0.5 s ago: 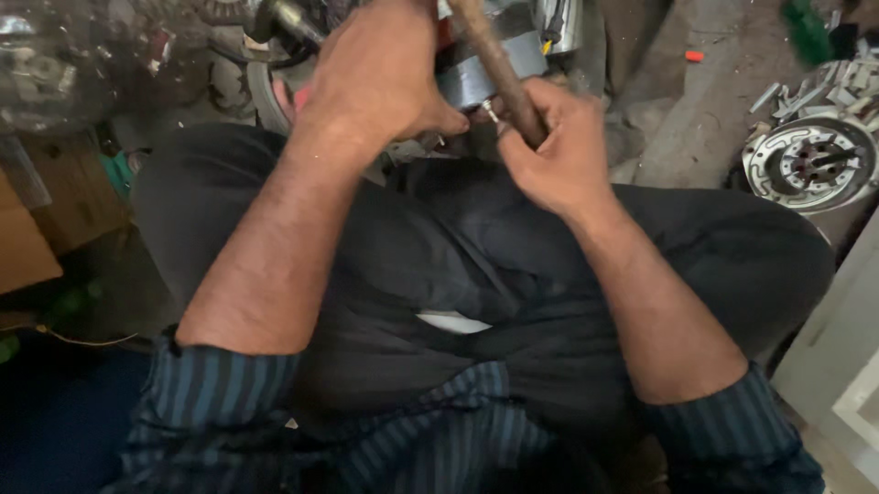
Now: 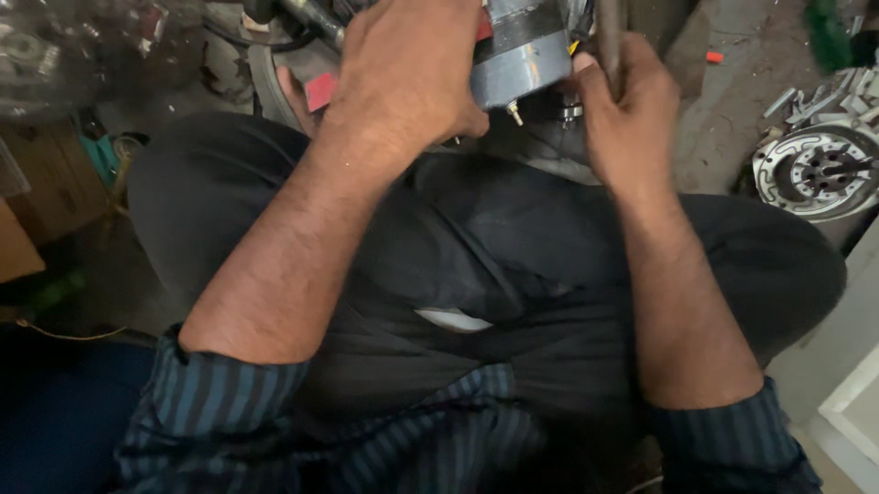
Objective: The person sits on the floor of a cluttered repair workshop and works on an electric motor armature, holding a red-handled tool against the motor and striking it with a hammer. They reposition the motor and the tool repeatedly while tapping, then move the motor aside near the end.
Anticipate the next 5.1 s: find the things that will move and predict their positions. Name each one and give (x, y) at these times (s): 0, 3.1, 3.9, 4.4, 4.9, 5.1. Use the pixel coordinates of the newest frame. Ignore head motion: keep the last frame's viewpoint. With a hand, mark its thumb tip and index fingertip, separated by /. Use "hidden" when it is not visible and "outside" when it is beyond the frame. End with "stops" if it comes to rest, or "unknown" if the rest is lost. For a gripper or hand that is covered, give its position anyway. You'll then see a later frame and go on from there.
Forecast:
wooden-handled hammer: (611, 34) (614, 62) (663, 42) (711, 114) outside (755, 210)
red-handled tool: (398, 60) hidden hidden hidden hidden (579, 19)
gray electric motor: (515, 52) (452, 59) stops
right hand: (589, 59)/(590, 54) (597, 60)/(597, 64) (646, 47)/(657, 25) (654, 155)/(668, 109) (723, 338)/(714, 302) (717, 346)/(720, 316)

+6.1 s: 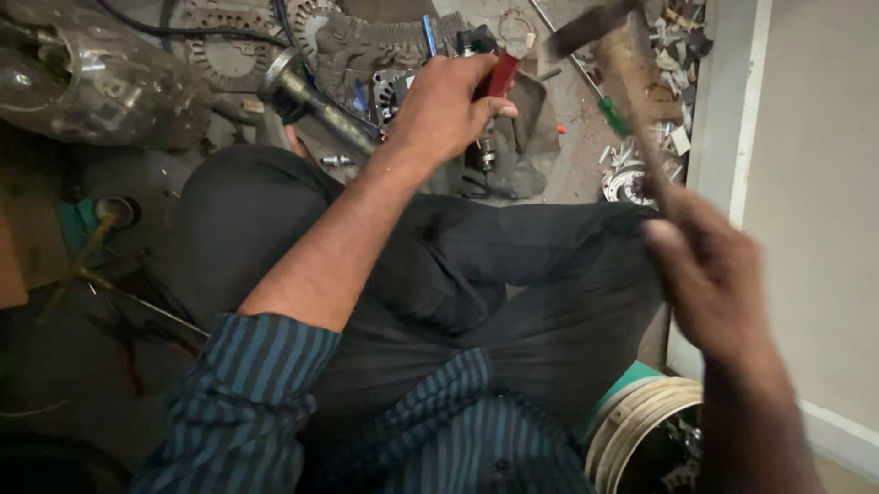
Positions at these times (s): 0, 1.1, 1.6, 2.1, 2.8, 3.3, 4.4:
wooden-handled hammer: (637, 117) (723, 103) (750, 118) (729, 132) (795, 141) (774, 141) (623, 178)
red-handled tool: (496, 81) (508, 98) (518, 87) (516, 79) (522, 102) (514, 94) (487, 140)
gray electric motor: (434, 85) (434, 85) (434, 85) (434, 85) (434, 85) (434, 85) (450, 115)
left hand: (521, 109)/(501, 75) (531, 121)/(519, 84) (538, 115)/(521, 79) (538, 109)/(523, 71) (541, 128)/(527, 88) (537, 124)/(522, 93) (464, 135)/(475, 71)
right hand: (675, 232)/(674, 199) (719, 222)/(707, 193) (735, 243)/(722, 212) (710, 247)/(698, 218) (753, 251)/(741, 216) (737, 240)/(718, 226) (609, 257)/(600, 232)

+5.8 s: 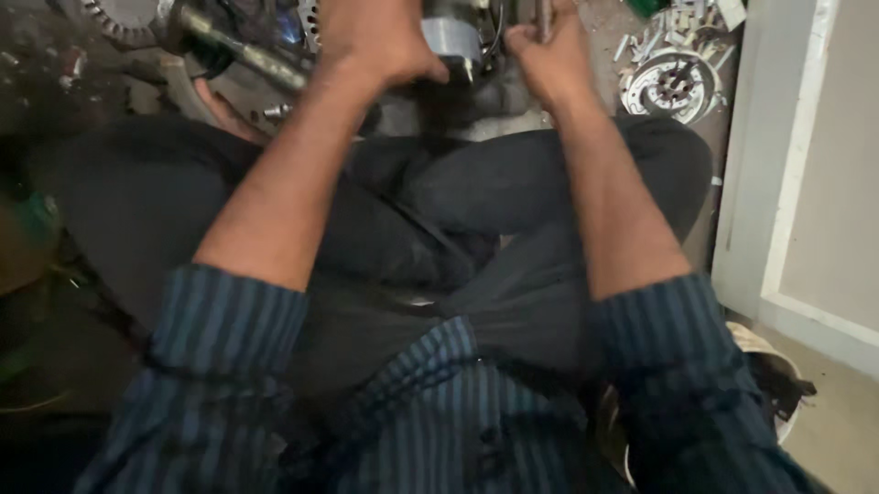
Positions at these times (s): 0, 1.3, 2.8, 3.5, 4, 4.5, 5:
wooden-handled hammer: (544, 14) (548, 24) hidden hidden hidden (653, 59) hidden
red-handled tool: hidden hidden (454, 5) (497, 11) (533, 15) (540, 2) (547, 7)
gray electric motor: (442, 30) (463, 18) (469, 26) (455, 13) (443, 2) stops
left hand: (437, 66)/(412, 12) (454, 60)/(439, 10) (468, 61)/outside (511, 2)/outside (525, 32)/outside (544, 23)/outside (544, 24)/outside
right hand: (511, 31)/(529, 7) (523, 32)/(541, 7) (548, 59)/(572, 52) (620, 31)/(630, 39) (695, 16)/(675, 35) (629, 183)/(654, 133) outside

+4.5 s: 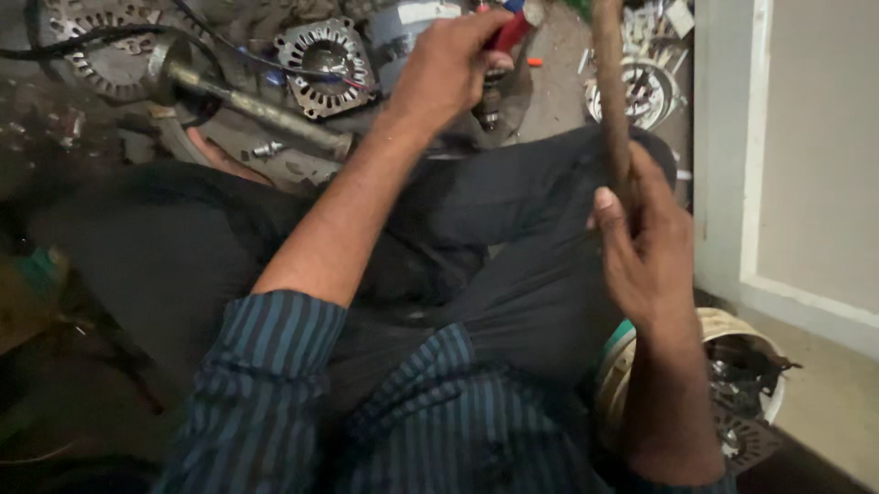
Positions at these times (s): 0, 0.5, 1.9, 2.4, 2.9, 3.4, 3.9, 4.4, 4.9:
wooden-handled hammer: (611, 82) hidden (825, 67) (794, 73) (767, 79) (656, 133) (680, 121) (708, 107) (652, 122)
red-handled tool: (507, 36) (514, 39) (506, 39) (515, 53) (503, 59) (513, 30) (522, 62) (511, 68) (511, 53)
left hand: (512, 53)/(513, 17) (512, 54)/(515, 27) (507, 66)/(512, 35) (516, 71)/(522, 39) (506, 84)/(515, 50) (515, 56)/(518, 18) (511, 73)/(535, 42) (514, 76)/(519, 47) (505, 66)/(523, 33)
right hand: (603, 193)/(620, 146) outside (724, 226)/(705, 214) outside (709, 234)/(687, 237) (635, 235)/(617, 241) (788, 272)/(753, 264) (647, 205)/(633, 224) (628, 214)/(613, 229)

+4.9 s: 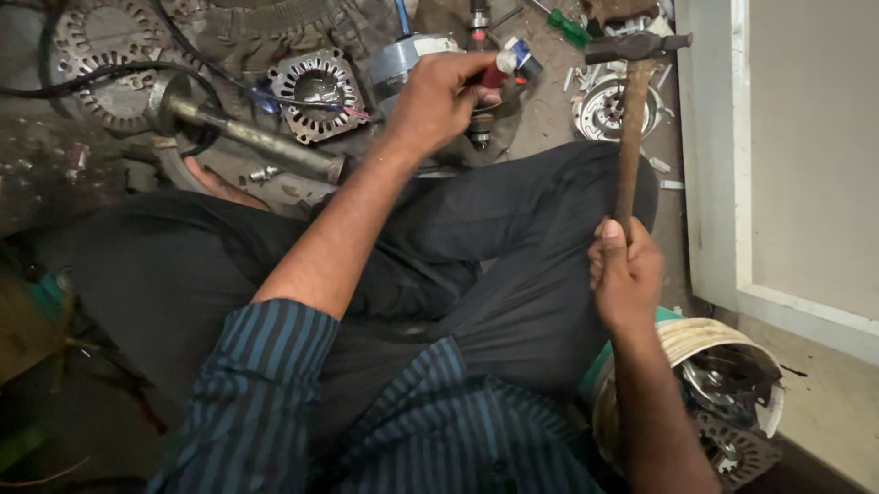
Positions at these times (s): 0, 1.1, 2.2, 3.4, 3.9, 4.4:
wooden-handled hammer: (632, 137) (652, 140) hidden (617, 140) outside outside
red-handled tool: (492, 77) (489, 70) (511, 95) (423, 89) (392, 56) (377, 75)
left hand: (487, 89)/(502, 58) (494, 89)/(495, 55) (501, 108)/(517, 84) (448, 117)/(426, 14) (426, 136)/(402, 39) (432, 119)/(383, 18)

